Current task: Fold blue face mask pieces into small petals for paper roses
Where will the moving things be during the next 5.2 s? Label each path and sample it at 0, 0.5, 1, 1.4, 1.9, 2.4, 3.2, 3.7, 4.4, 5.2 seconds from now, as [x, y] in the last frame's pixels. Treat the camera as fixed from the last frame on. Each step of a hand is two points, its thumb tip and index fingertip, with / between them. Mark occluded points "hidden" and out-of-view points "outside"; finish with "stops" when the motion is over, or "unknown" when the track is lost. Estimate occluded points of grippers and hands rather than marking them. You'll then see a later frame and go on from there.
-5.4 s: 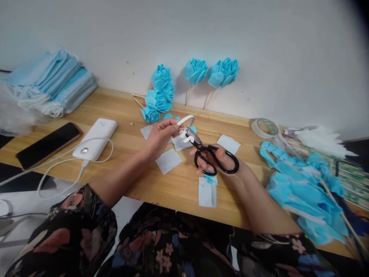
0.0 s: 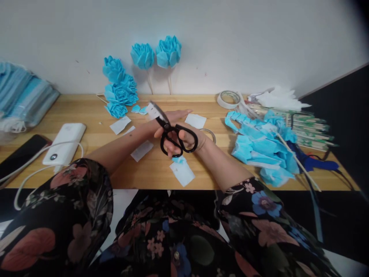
black-handled scissors: [172, 134] [183, 111] [186, 105] [174, 101] [195, 152] [189, 158] stops
folded blue mask petal: [178, 160] [178, 160] [178, 160] [178, 160] [178, 160] [161, 152] [147, 120] [133, 115] hidden hidden
white and blue rectangular mask piece: [183, 172] [183, 172] [183, 172] [183, 172] [183, 172] [183, 172] [183, 172] [180, 125] [155, 125] [158, 126]
right hand: [177, 124]/[160, 135] [181, 97]/[167, 103] [182, 93]/[173, 96] [183, 92]/[172, 93] [191, 145]/[191, 152] [196, 147]/[193, 145] [163, 145]/[165, 144] [174, 118]/[175, 122] [152, 126]/[150, 117] [159, 117]/[158, 114]

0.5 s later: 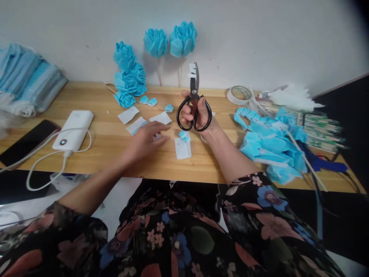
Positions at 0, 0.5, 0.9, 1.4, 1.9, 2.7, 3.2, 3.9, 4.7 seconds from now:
black-handled scissors: [194, 103] [197, 97] [186, 92] [204, 145] [196, 152] stops
folded blue mask petal: [184, 136] [184, 136] [184, 136] [184, 136] [166, 144] [156, 111] [142, 104] hidden hidden
white and blue rectangular mask piece: [183, 148] [183, 148] [183, 148] [183, 148] [183, 148] [183, 148] [187, 117] [161, 116] [164, 117]
left hand: [168, 136]/[170, 131] [174, 137]/[172, 139] [162, 135]/[165, 138] [165, 137]/[166, 139] [163, 140]/[165, 143] [158, 106]/[157, 113] [147, 100]/[143, 109] [161, 116]/[160, 120] [163, 116]/[162, 120]
right hand: [194, 88]/[178, 94] [195, 84]/[184, 88] [196, 83]/[184, 84] [201, 138]/[200, 146] [204, 141]/[201, 140] [171, 137]/[172, 137] [184, 110]/[185, 115] [162, 117]/[160, 108] [170, 108]/[167, 105]

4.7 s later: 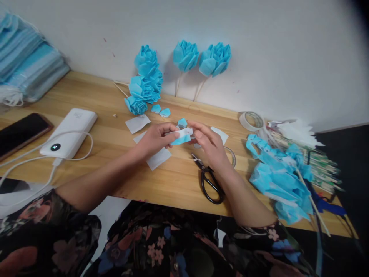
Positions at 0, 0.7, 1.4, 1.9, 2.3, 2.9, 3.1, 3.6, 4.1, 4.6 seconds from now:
white and blue rectangular mask piece: [182, 136] [184, 134] [185, 130] [179, 133] [180, 133] [181, 131] [179, 130] [177, 127] [180, 129] [180, 131]
left hand: [181, 136]/[177, 139] [185, 140]/[183, 130] [183, 133]/[184, 122] [184, 132]/[183, 137] [184, 132]/[186, 135] [182, 130]/[186, 134] [179, 126]/[184, 131] [176, 121]/[181, 128] [181, 126]/[183, 132] [182, 131]/[183, 132]
right hand: [192, 131]/[186, 123] [190, 134]/[188, 125] [192, 134]/[199, 125] [191, 136]/[189, 135] [184, 141]/[185, 132] [191, 136]/[189, 134] [193, 138]/[188, 138] [189, 141]/[185, 136] [185, 141]/[184, 132] [187, 140]/[183, 140]

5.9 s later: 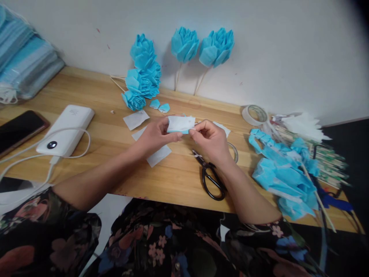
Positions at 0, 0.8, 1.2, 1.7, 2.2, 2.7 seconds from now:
white and blue rectangular mask piece: [181, 125] [181, 125] [185, 123] [190, 121] [185, 124] [191, 129]
left hand: [187, 135]/[185, 121] [182, 132]/[182, 117] [179, 127]/[177, 110] [181, 127]/[178, 104] [183, 127]/[176, 134] [171, 119]/[166, 131]
right hand: [189, 131]/[193, 135] [184, 136]/[183, 123] [190, 131]/[189, 130] [192, 129]/[193, 130] [184, 135]/[184, 133] [187, 137]/[191, 137]

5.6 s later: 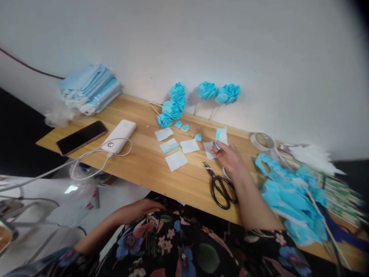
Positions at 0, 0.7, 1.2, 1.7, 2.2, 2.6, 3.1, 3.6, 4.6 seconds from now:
white and blue rectangular mask piece: [221, 137] [212, 139] [205, 135] [209, 146] [209, 152] [211, 154] [204, 136] stops
left hand: [165, 212]/[170, 217] [211, 139]/[202, 145] [205, 135]/[196, 140] [208, 144]/[200, 150] [208, 151]/[200, 156] [208, 154]/[200, 159] [204, 135]/[201, 139] [206, 139]/[204, 143] [208, 141]/[205, 145]
right hand: [215, 142]/[217, 147] [208, 146]/[208, 147] [212, 141]/[209, 147] [212, 141]/[211, 146] [208, 147]/[207, 137] [210, 144]/[210, 136] [211, 148]/[207, 138] [207, 147]/[203, 147] [212, 143]/[213, 138]

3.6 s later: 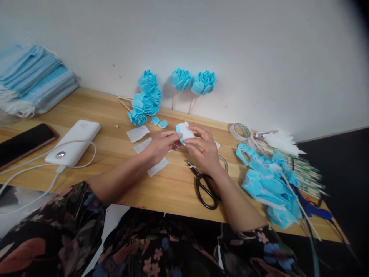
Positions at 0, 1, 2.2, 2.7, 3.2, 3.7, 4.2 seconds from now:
white and blue rectangular mask piece: [184, 132] [186, 132] [189, 134] [190, 136] [189, 137] [188, 145] [186, 146]
left hand: [185, 135]/[183, 139] [187, 136]/[185, 142] [188, 139]/[183, 145] [188, 139]/[181, 145] [188, 140]/[182, 148] stops
right hand: [186, 143]/[183, 143] [191, 138]/[192, 133] [190, 140]/[190, 124] [190, 140]/[189, 126] [189, 140]/[189, 132] [192, 141]/[191, 140] [193, 144]/[189, 144]

